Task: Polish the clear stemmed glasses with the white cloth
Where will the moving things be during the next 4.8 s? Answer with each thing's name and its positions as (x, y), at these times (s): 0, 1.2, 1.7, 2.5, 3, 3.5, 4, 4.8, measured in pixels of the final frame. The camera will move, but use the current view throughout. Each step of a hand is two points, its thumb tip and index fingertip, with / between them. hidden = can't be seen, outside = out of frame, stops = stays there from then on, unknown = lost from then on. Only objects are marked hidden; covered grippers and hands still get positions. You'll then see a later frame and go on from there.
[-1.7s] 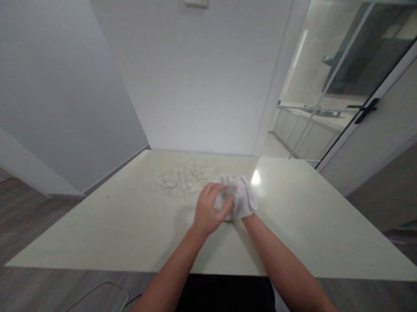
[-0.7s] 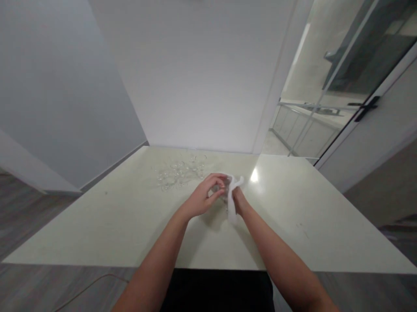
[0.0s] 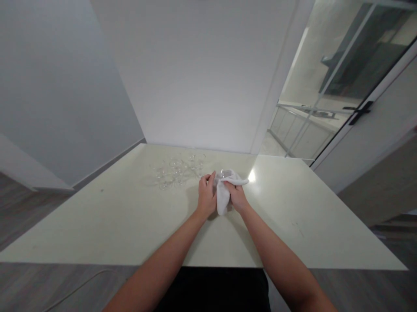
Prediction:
white cloth: (225, 192) (233, 194) stops
clear stemmed glass: (220, 181) (226, 189) (226, 195) (228, 193) (228, 195) (227, 193) (227, 194) (224, 190)
left hand: (221, 188)/(216, 172) (227, 198)/(226, 185) (230, 198)/(232, 189) (229, 194)/(226, 194) (229, 190)/(228, 198) (228, 198)/(227, 195) (232, 198)/(226, 203) (224, 193)/(222, 186)
right hand: (225, 182)/(225, 177) (230, 182)/(232, 181) (227, 190)/(230, 187) (232, 185)/(233, 186) (231, 189)/(233, 189) (232, 183)/(233, 184) stops

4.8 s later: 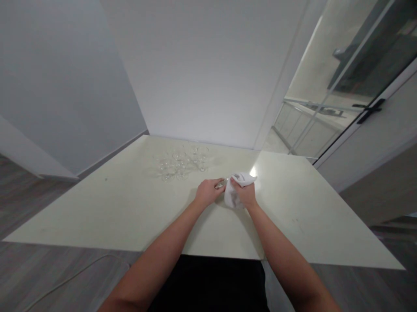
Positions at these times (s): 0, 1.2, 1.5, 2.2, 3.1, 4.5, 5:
white cloth: (235, 189) (238, 195) (236, 195) (242, 197) (239, 198) (244, 184) (229, 195)
clear stemmed glass: (225, 185) (228, 184) (227, 185) (230, 187) (228, 189) (216, 171) (230, 181)
left hand: (226, 187)/(224, 181) (227, 190)/(224, 181) (225, 190)/(222, 181) (228, 194)/(225, 183) (228, 195)/(225, 188) (223, 175)/(220, 170) (226, 178)/(228, 172)
right hand: (233, 180)/(233, 178) (234, 186)/(231, 181) (232, 183)/(230, 182) (234, 189)/(232, 185) (234, 185)/(232, 186) (257, 173)/(242, 172) (231, 178)/(227, 180)

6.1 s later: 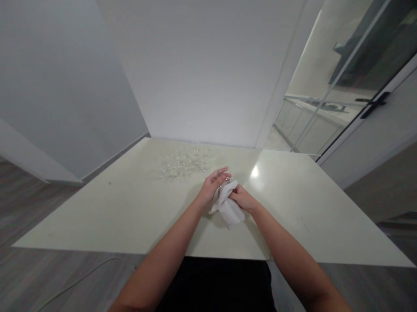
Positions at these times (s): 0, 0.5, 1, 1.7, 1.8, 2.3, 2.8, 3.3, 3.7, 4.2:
white cloth: (228, 205) (236, 205) (234, 205) (231, 204) (231, 203) (237, 206) (229, 193) (232, 192) (228, 200) (233, 200)
clear stemmed glass: (224, 182) (227, 181) (229, 183) (225, 182) (224, 182) (227, 183) (213, 174) (229, 186) (219, 178) (231, 164)
left hand: (227, 177)/(228, 170) (225, 176)/(230, 174) (226, 180)/(231, 173) (228, 179)/(228, 172) (228, 179)/(229, 171) (230, 185)/(230, 173) (218, 172)/(210, 164) (241, 197)/(231, 173) (222, 174)/(217, 166) (243, 171)/(229, 154)

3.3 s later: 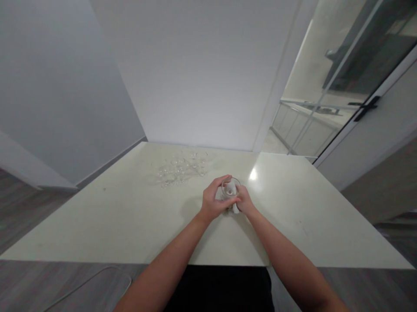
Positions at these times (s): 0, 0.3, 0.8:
white cloth: (231, 196) (227, 204) (231, 203)
clear stemmed glass: (227, 190) (217, 182) (229, 168)
left hand: (239, 201)/(229, 177) (220, 178)/(215, 169) (241, 175)/(227, 158)
right hand: (228, 190)/(227, 193) (225, 194)/(221, 193) (220, 199)/(221, 197)

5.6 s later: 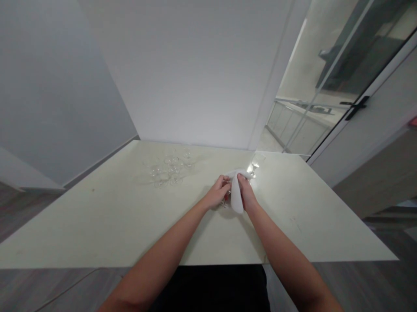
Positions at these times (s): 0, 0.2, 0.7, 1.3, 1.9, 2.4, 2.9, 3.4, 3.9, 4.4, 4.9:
left hand: (232, 184)/(231, 182) (236, 192)/(235, 183) (234, 183)/(234, 195) (233, 180)/(231, 193) (235, 186)/(233, 190) (234, 185)/(234, 193) (232, 179)/(232, 192) (234, 182)/(234, 190) (233, 180)/(229, 195) (227, 192)/(227, 189) (229, 175)/(231, 190)

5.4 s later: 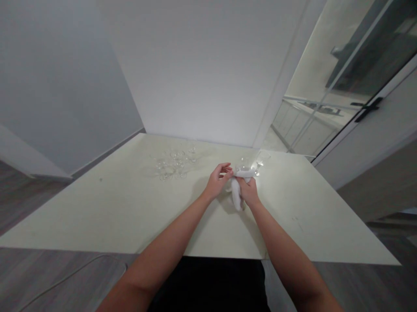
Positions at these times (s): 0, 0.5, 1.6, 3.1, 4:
white cloth: (238, 189) (239, 205) (231, 198) (237, 180) (242, 183)
clear stemmed glass: (235, 172) (231, 178) (222, 171) (224, 180) (229, 183)
left hand: (232, 172)/(230, 166) (231, 178)/(237, 173) (221, 166)/(220, 159) (224, 165)/(225, 168) (229, 169)/(225, 171)
right hand: (237, 176)/(235, 176) (230, 187)/(229, 195) (231, 176)/(225, 181) (238, 184)/(230, 174) (244, 171)/(235, 171)

